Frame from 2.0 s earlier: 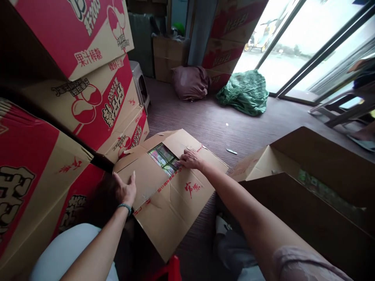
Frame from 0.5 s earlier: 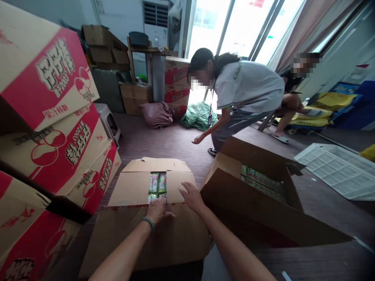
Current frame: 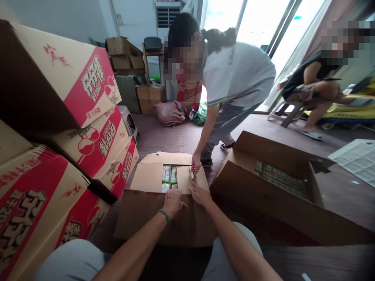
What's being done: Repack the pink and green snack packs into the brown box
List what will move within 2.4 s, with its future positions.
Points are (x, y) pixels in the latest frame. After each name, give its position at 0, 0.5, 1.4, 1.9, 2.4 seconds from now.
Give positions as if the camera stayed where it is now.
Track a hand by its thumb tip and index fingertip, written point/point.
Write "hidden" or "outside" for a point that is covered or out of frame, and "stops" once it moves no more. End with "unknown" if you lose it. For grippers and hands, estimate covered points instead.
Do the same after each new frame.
cardboard carton full of snack packs: (167, 199) (168, 196) (167, 195) (164, 213) (164, 226)
small white utility knife: (191, 173) (194, 172) (199, 198) (204, 225) (201, 260)
left hand: (188, 204)/(181, 198) (188, 204)/(178, 194) (179, 217)/(181, 215) (154, 237)/(145, 250) outside/(156, 273)
right hand: (192, 190)/(187, 188) (193, 172)/(196, 172) unknown

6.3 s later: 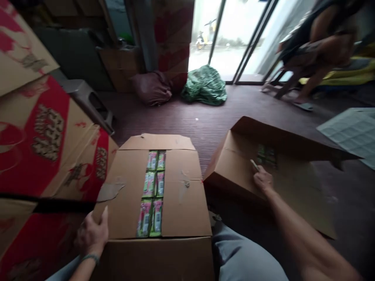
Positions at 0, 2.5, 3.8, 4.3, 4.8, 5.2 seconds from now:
cardboard carton full of snack packs: (154, 207) (153, 211) (128, 183) (138, 188) (142, 204) (141, 220)
small white utility knife: (255, 165) (226, 181) (204, 172) (194, 181) (202, 198) (209, 217)
right hand: (257, 175)/(252, 170) (226, 183)/(231, 186) (203, 172)/(204, 176) (192, 181)/(192, 184) unknown

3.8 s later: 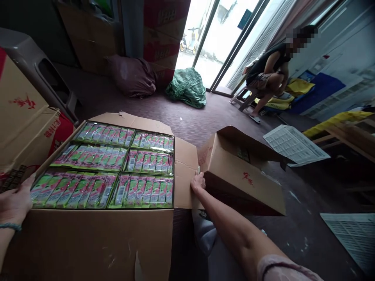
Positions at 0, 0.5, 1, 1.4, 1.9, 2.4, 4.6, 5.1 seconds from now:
cardboard carton full of snack packs: (108, 187) (123, 193) (137, 208) (140, 227) (142, 243) (142, 243) (159, 229) (159, 229)
small white utility knife: (198, 171) (189, 180) (199, 198) (209, 216) (214, 237) (207, 231) (237, 181) (244, 181)
right hand: (197, 171)/(197, 175) (187, 181)/(185, 183) unknown

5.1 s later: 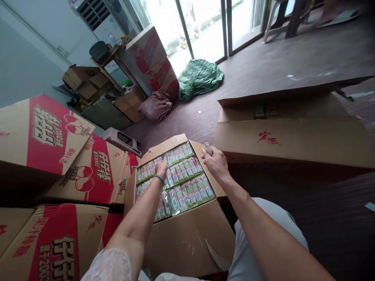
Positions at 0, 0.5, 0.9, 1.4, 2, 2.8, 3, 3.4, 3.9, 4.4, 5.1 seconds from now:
small white utility knife: (209, 149) (199, 153) (193, 155) (192, 156) (191, 157) (194, 157) (191, 157) (192, 164) (184, 166) (143, 201) (140, 212)
pink and green snack pack: (145, 188) (145, 188) (145, 188) (145, 188) (145, 188) (156, 185) (151, 181) (149, 180) (139, 193) (133, 214) (151, 211)

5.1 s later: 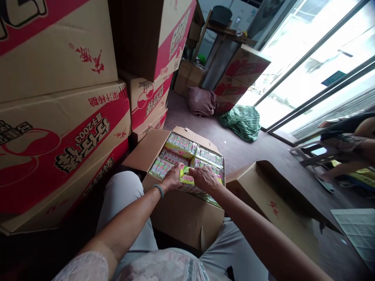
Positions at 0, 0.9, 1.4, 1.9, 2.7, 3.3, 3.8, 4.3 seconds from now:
small white utility knife: (191, 172) (249, 186) hidden hidden (221, 204) (238, 192) (198, 173) hidden
pink and green snack pack: (196, 178) (201, 179) (214, 177) hidden hidden hidden hidden hidden
pink and green snack pack: (162, 169) (162, 169) (162, 169) (172, 175) (175, 172) (208, 179) (208, 184) (209, 184)
left hand: (184, 184)/(185, 167) (186, 181)/(187, 166) (176, 175)/(176, 153) (178, 169)/(169, 164) (174, 176)/(174, 163) (198, 182)/(201, 169) (191, 185)/(192, 171) (187, 184)/(192, 172)
right hand: (193, 174)/(192, 175) (246, 187)/(247, 188) (227, 190)/(232, 182) unknown

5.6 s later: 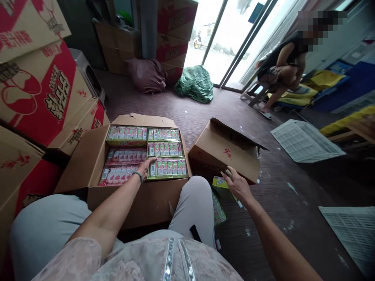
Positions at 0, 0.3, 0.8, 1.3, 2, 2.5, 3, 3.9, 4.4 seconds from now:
small white utility knife: (228, 173) hidden hidden hidden hidden hidden (213, 178) hidden hidden
pink and green snack pack: (167, 168) (162, 172) (162, 177) (162, 177) (161, 172) (219, 171) (199, 167) stops
pink and green snack pack: (165, 149) (165, 149) (165, 149) (165, 149) (165, 149) (166, 151) (164, 158) (161, 177) (158, 178)
left hand: (161, 156)/(159, 159) (153, 174)/(141, 161) (142, 196)/(132, 177) (142, 195)/(133, 176) (151, 188)/(143, 164) (152, 141)/(150, 149) unknown
right hand: (224, 173)/(226, 168) (193, 166)/(191, 168) (142, 185)/(143, 185) (190, 168)/(189, 169) (168, 181)/(167, 168) (226, 176)/(230, 170) (210, 179)/(212, 173) (143, 186)/(144, 186) (166, 176)/(165, 176)

